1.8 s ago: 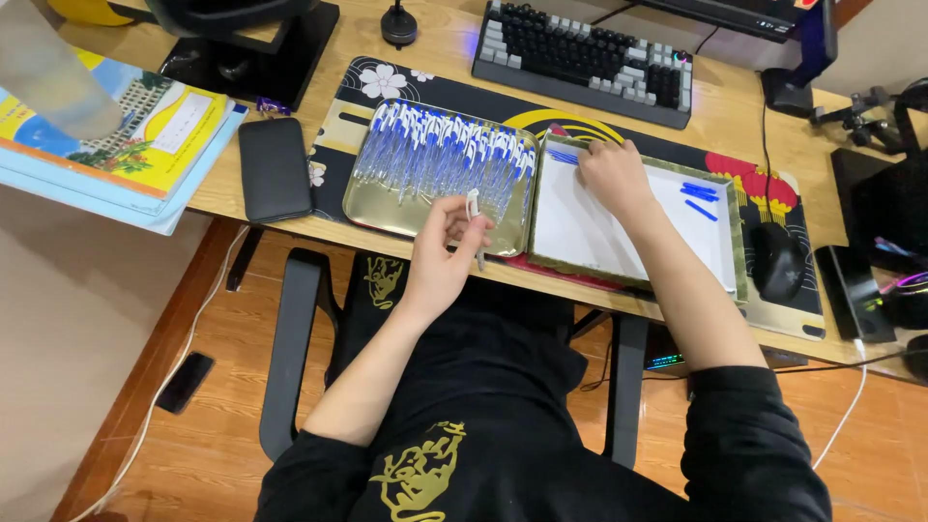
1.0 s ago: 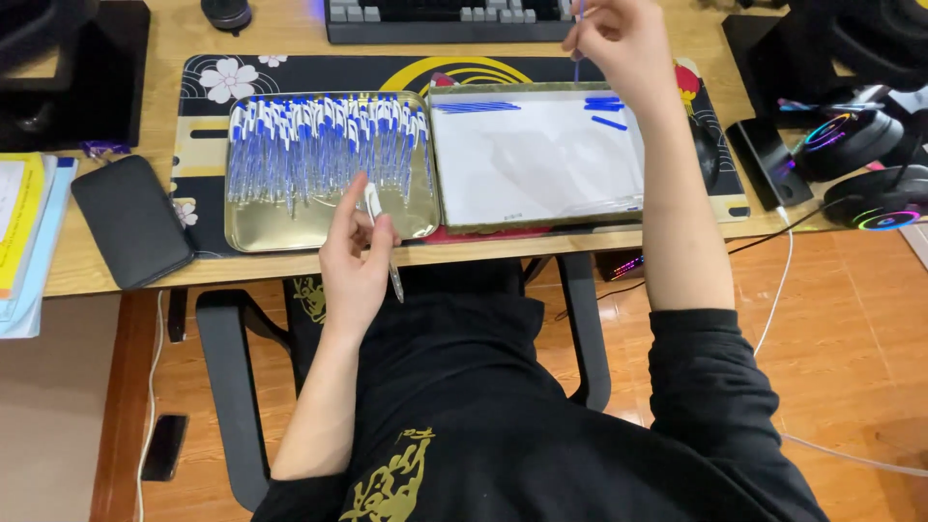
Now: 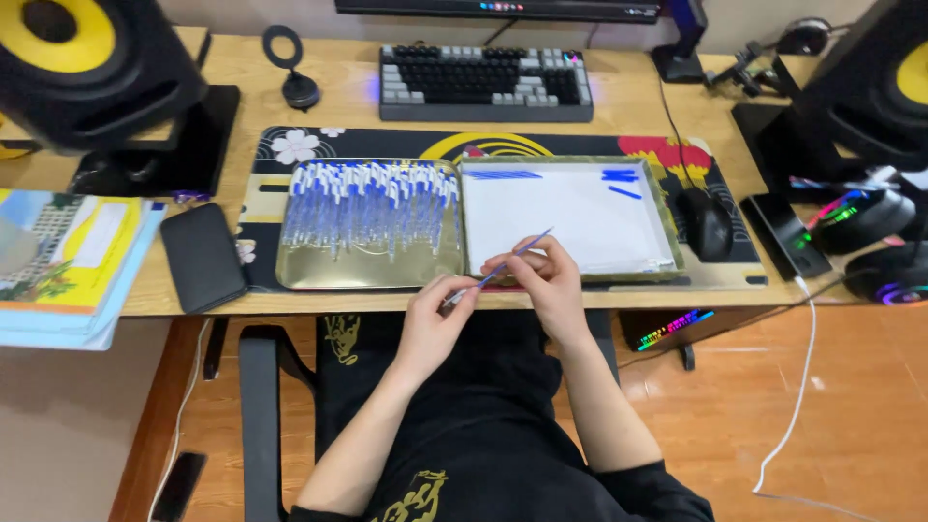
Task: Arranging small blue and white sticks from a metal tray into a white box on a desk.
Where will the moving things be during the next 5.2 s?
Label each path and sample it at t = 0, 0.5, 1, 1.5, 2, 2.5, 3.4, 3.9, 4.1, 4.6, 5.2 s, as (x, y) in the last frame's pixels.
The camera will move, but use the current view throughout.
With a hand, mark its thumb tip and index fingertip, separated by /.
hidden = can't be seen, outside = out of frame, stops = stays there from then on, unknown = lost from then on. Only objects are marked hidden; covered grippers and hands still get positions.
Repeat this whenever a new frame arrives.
short blue pen plunger: (624, 191) (624, 191) (624, 191) (624, 191) (624, 191) (618, 197) (608, 208) (509, 266) (491, 282) stops
right hand: (508, 256)/(513, 248) (528, 251)/(547, 211) (510, 257)/(499, 247) (513, 265)/(509, 250) (478, 278)/(477, 276) (620, 203)/(613, 200) (616, 218)/(609, 202) (513, 265)/(503, 256) (492, 281)/(488, 267) (493, 279)/(488, 278) (487, 288)/(484, 284)

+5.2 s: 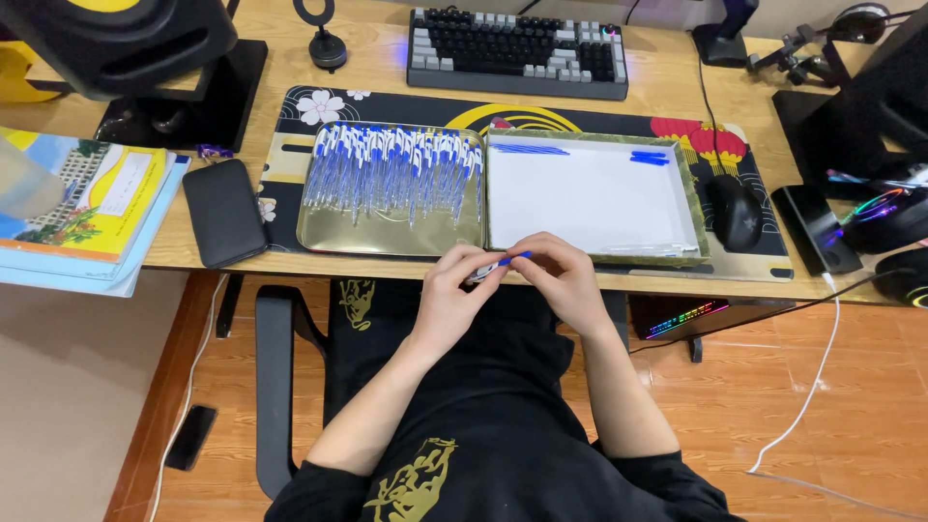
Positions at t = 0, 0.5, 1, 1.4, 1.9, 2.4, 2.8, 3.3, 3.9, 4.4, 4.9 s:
clear pen barrel with white clip: (483, 271) (491, 269) (492, 265) (483, 255) (478, 241) (476, 247) (483, 248) (511, 210) (518, 215) hidden hidden
left hand: (503, 269)/(506, 253) (497, 273)/(505, 251) (494, 270)/(504, 252) (488, 259)/(485, 245) (469, 247)/(468, 235) (479, 254)/(470, 234) (485, 255)/(474, 244) (518, 215)/(507, 208) (526, 221)/(513, 206) (438, 184)/(437, 171) (356, 169)/(352, 159)
right hand: (511, 260)/(509, 256) (503, 265)/(504, 259) (502, 264)/(503, 261) (512, 253)/(507, 243) (510, 257)/(504, 242) (520, 258)/(508, 243) (526, 255)/(512, 244) (599, 216)/(590, 193) (569, 238)/(556, 213) (620, 220)/(605, 201) (608, 221)/(590, 204)

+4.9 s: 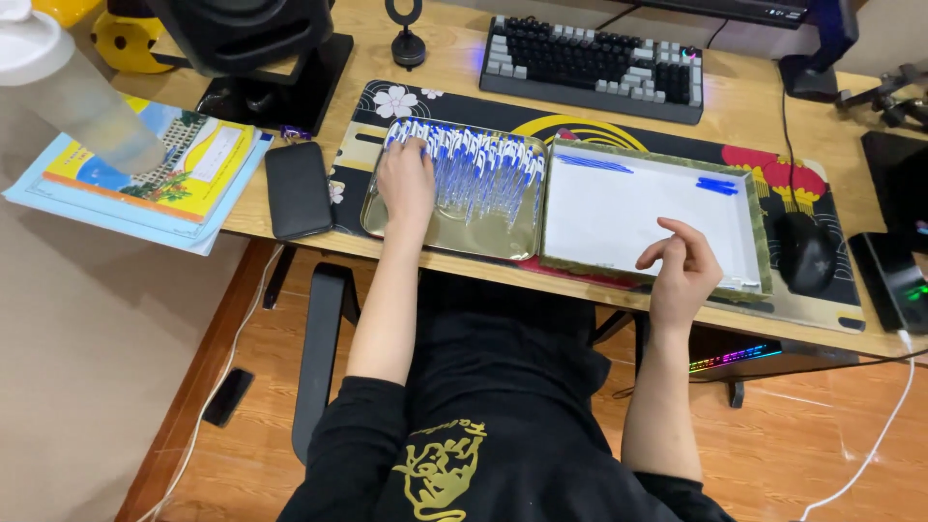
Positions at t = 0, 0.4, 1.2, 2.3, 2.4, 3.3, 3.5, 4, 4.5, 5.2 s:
clear pen barrel with white clip: hidden hidden hidden (582, 246) (584, 245) (550, 226) (556, 227) (521, 230) (561, 244) (548, 230)
left hand: (426, 160)/(423, 150) (516, 170)/(515, 163) (537, 188)/(530, 170) (569, 259)/(578, 251) (572, 261)/(577, 253) (541, 251)/(536, 241) (551, 247)/(548, 241) (537, 243)/(535, 231) (545, 255)/(557, 240) (533, 246)/(544, 231)
right hand: (675, 239)/(658, 220) (681, 242)/(664, 222) (675, 278)/(667, 270) (586, 265)/(573, 258) (574, 261)/(563, 254) (597, 224)/(588, 206) (586, 249)/(568, 204) (574, 261)/(553, 248) (593, 240)/(595, 233) (590, 181)/(583, 169)

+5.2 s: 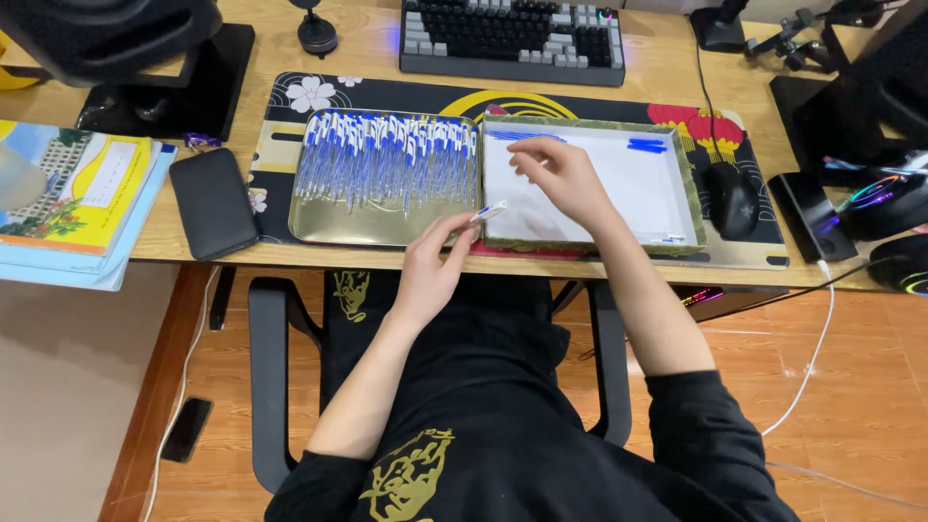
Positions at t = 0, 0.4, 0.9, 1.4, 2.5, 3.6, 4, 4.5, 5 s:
clear pen barrel with white clip: (483, 216) (477, 211) (475, 217) (467, 210) (470, 215) (465, 216) (466, 216) (468, 217) (509, 194)
thin blue ink refill: hidden hidden hidden (525, 132) (531, 170) hidden hidden hidden hidden
short blue pen plunger: hidden hidden hidden hidden hidden hidden (636, 145) (619, 151) (580, 172)
left hand: (470, 234)/(479, 217) (468, 233)/(473, 213) (464, 237)/(469, 218) (458, 234)/(462, 213) (463, 237)/(465, 220) (460, 234)/(464, 218) (463, 234)/(466, 219) (469, 233)/(471, 217) (498, 206)/(508, 189)
right hand: (519, 159)/(511, 148) (522, 137)/(523, 141) (521, 147)/(520, 143) (529, 123)/(524, 112) (515, 184)/(504, 176) (604, 150)/(602, 147) (644, 154)/(646, 146) (623, 168)/(620, 149) (581, 175)/(590, 163)

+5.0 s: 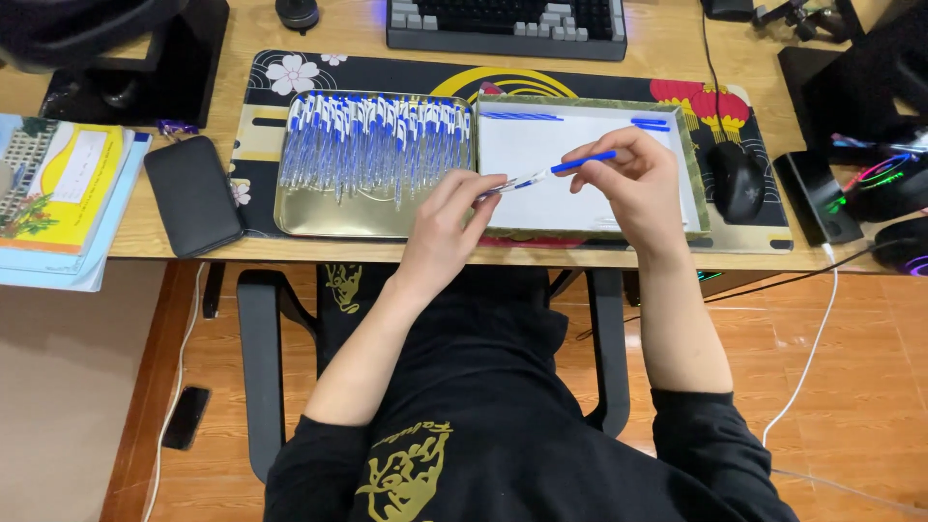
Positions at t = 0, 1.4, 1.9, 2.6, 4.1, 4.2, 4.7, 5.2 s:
clear pen barrel with white clip: (508, 186) (522, 196) (512, 199) (498, 206) (520, 186) (523, 184) (294, 123) hidden
short blue pen plunger: (583, 161) (550, 185) hidden hidden hidden hidden hidden hidden
left hand: (496, 198)/(506, 181) (498, 208)/(512, 193) (492, 206)/(504, 176) (479, 214)/(485, 202) (507, 192)/(513, 182) (506, 192)/(512, 182) (318, 142)/(315, 124) (296, 138)/(300, 133)
right hand: (583, 164)/(593, 151) (554, 182)/(552, 178) (556, 214)/(552, 181) (572, 219)/(556, 195) (571, 205)/(565, 175) (572, 203)/(561, 180) (580, 203)/(573, 178) (597, 180)/(581, 176)

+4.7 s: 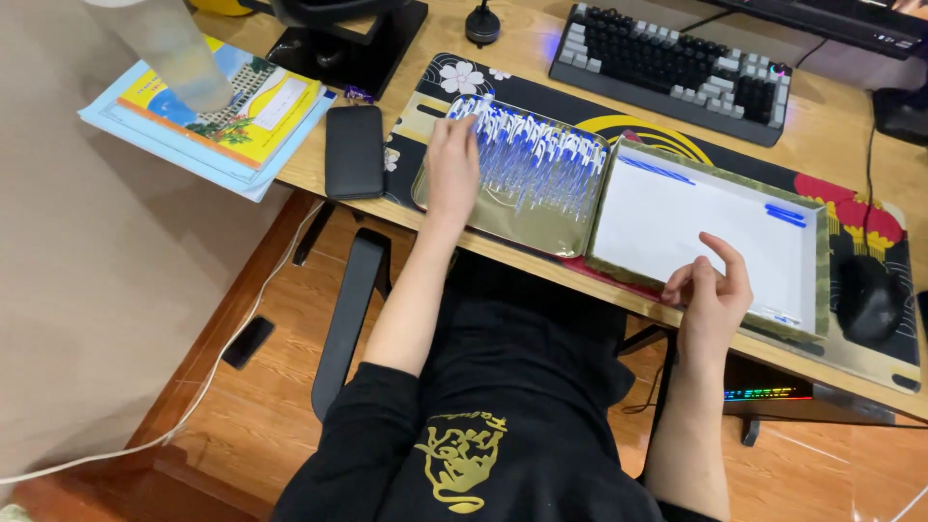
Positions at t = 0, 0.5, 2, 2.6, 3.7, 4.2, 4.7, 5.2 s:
left hand: (473, 137)/(477, 122) (451, 129)/(455, 126) (692, 305)/(699, 287) (691, 305)/(695, 288) (738, 254)/(735, 247) (592, 161)/(580, 157) (590, 157)/(580, 158) (595, 157)/(585, 146)
right hand: (701, 261)/(702, 236) (728, 244)/(712, 236) (726, 311)/(726, 298) (777, 320)/(764, 295) (859, 269)/(863, 261) (690, 194)/(689, 191) (666, 178)/(668, 179) (665, 174)/(663, 180)

